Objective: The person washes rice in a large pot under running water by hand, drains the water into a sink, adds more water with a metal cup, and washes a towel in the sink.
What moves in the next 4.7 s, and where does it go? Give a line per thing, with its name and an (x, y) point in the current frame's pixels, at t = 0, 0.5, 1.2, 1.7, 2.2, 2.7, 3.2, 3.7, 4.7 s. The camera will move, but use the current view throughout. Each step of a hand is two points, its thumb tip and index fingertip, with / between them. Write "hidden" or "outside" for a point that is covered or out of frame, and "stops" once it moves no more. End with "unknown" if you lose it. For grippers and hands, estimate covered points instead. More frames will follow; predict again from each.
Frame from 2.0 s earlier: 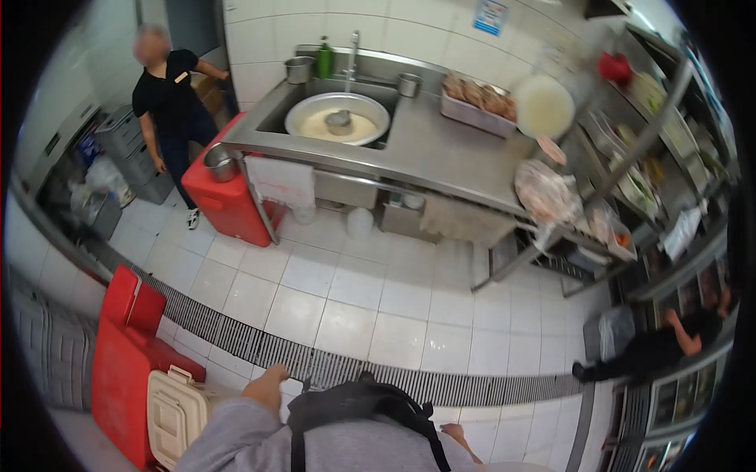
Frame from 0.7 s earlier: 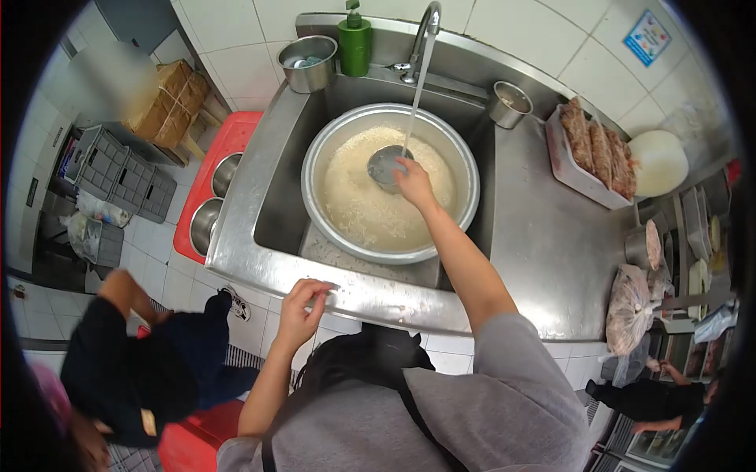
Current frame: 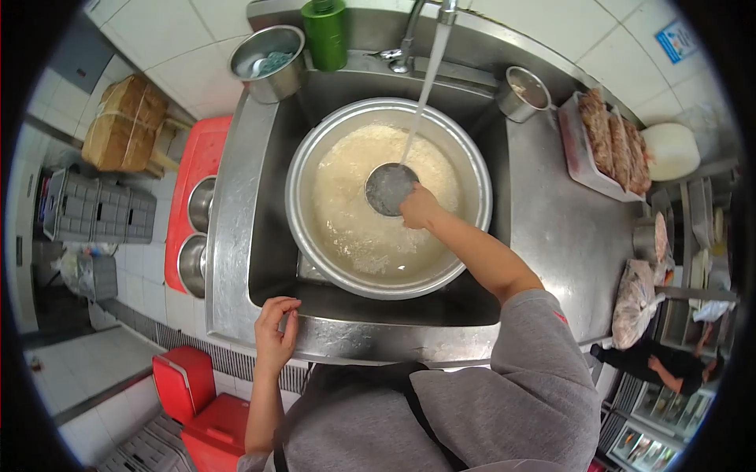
small steel cup: (391, 189) (388, 164) (445, 145) (414, 140) (410, 141) (419, 183) (571, 230) (577, 234) (577, 234)
left hand: (293, 312)/(296, 304) (299, 258)/(303, 250) (435, 122)/(435, 123) (438, 152)/(440, 154) (425, 162)/(424, 167) (359, 220)/(360, 199) (378, 274)/(385, 263) (354, 168)/(345, 150) (374, 151)/(378, 138)
right hand: (399, 216)/(408, 211) (405, 134)/(406, 145) (416, 148)/(432, 132) (440, 147)/(441, 140) (429, 141)/(431, 141) (417, 220)/(403, 182) (586, 244)/(581, 245) (437, 160)/(446, 163) (378, 167)/(378, 160)

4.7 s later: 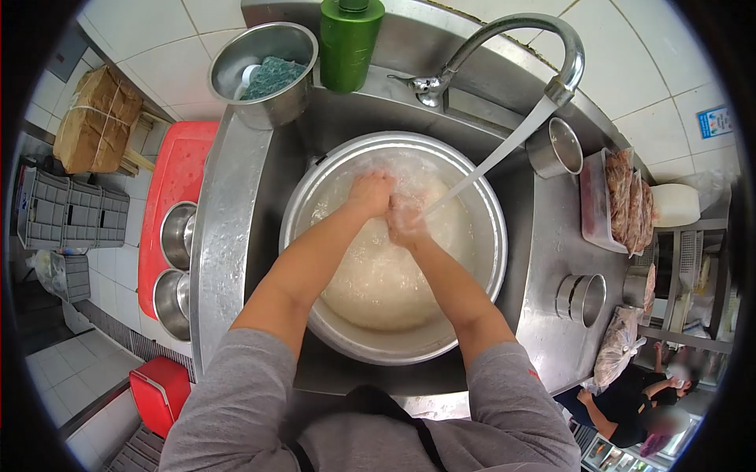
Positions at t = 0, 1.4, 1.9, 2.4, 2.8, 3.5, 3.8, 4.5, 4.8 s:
left hand: (385, 197)/(390, 180) (370, 283)/(374, 285) (379, 221)/(387, 203) (354, 265)/(338, 242) (374, 279)/(367, 263) (351, 230)/(346, 223) (339, 273)/(330, 268) (362, 265)/(357, 263) (376, 214)/(379, 202)
right hand: (387, 215)/(387, 205) (389, 293)/(376, 282) (392, 223)/(392, 217) (421, 281)/(428, 276) (382, 287)/(386, 284) (423, 249)/(427, 240) (415, 279)/(424, 270) (362, 290)/(365, 288) (369, 245)/(369, 241)

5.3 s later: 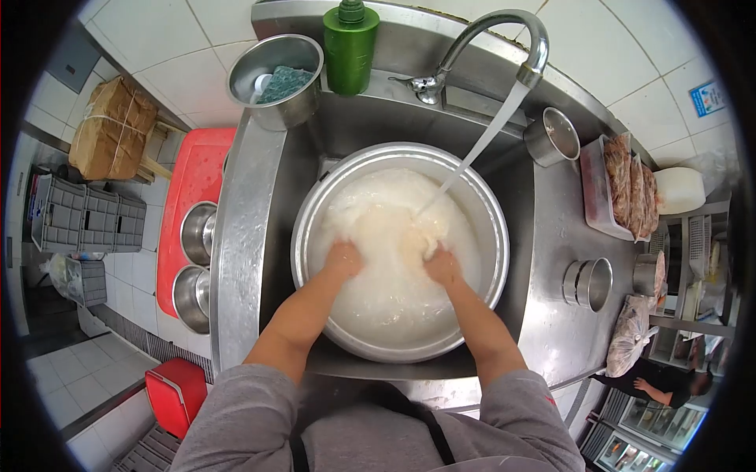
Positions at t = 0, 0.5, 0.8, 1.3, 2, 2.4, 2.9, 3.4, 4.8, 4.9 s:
left hand: (359, 264)/(351, 241) (387, 271)/(381, 275) (372, 245)/(369, 238) (345, 244)/(343, 239) (375, 283)/(374, 273) (376, 255)/(375, 243) (378, 215)/(376, 201) (377, 265)/(375, 257) (484, 205)/(490, 201) (470, 186)/(475, 175)
right hand: (423, 256)/(437, 239) (388, 279)/(389, 278) (360, 295)/(361, 285) (398, 222)/(403, 215) (385, 285)/(394, 283) (375, 255)/(382, 254) (416, 224)/(417, 219) (384, 290)/(390, 279) (404, 179)/(405, 174) (417, 181)/(418, 176)

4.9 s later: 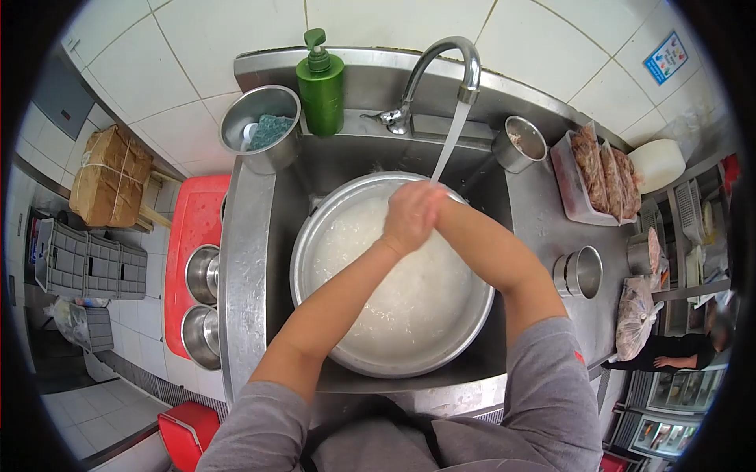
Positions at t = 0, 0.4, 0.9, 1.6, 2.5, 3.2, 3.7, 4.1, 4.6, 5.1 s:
large metal pot of rice: (392, 274) (392, 274) (392, 274) (392, 274) (392, 274) (393, 274) (376, 279) (357, 291) stops
left hand: (437, 199)/(441, 189) (430, 184)/(435, 196) (437, 190)/(444, 196) (416, 161)/(438, 175) (416, 204)/(412, 194) (305, 301)/(287, 288) (301, 306)/(295, 310) (287, 326)/(279, 337) (301, 324)/(297, 327) (310, 325)/(306, 326)
right hand: (401, 207)/(401, 202) (394, 196)/(397, 199) (425, 132)/(415, 134) (397, 161)/(394, 166) (379, 161)/(381, 155) (451, 193)/(455, 188) (468, 229)/(475, 234) (447, 240)/(452, 238) (443, 234)/(453, 233) (445, 225)/(443, 225)

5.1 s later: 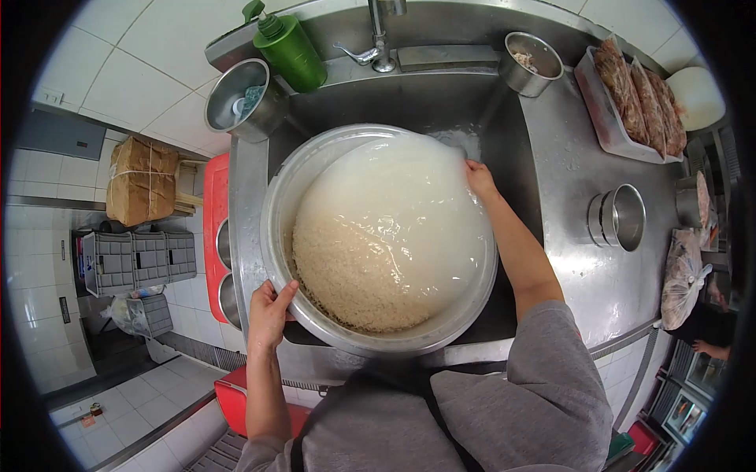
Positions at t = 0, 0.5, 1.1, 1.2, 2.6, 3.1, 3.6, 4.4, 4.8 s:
large metal pot of rice: (379, 241) (382, 238) (387, 232) (387, 232) (392, 226) (393, 225) (383, 231) (397, 221) (397, 222)
left hand: (294, 282)/(294, 283) (296, 275)/(298, 277) (306, 265)/(309, 265) (307, 263)/(311, 264) (323, 246)/(325, 252) (328, 243)/(329, 249) (298, 277)/(297, 274) (315, 280)/(301, 273) (306, 249)/(299, 247)
right hand: (460, 162)/(460, 163) (461, 163)/(462, 165) (463, 165)/(466, 165) (464, 164)/(467, 165) (457, 157)/(461, 161) (456, 157)/(459, 163) (458, 151)/(465, 156) (334, 81)/(350, 65) (355, 96)/(328, 75)

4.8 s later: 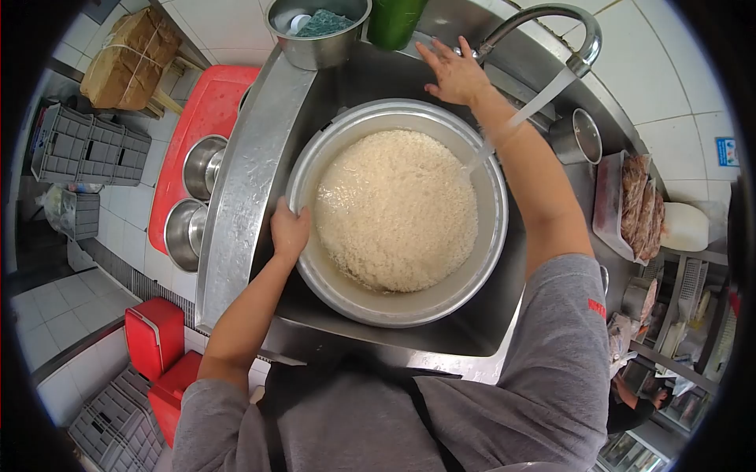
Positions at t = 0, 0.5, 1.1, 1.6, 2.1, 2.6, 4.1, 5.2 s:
left hand: (305, 207)/(296, 202) (306, 206)/(298, 205) (294, 205)/(308, 207) stops
right hand: (432, 81)/(421, 47) (425, 83)/(424, 52) (371, 246)/(385, 214) (397, 187)/(389, 154) (419, 213)/(442, 221) (420, 244)/(438, 255) (416, 200)/(423, 166) (361, 188)/(383, 168)

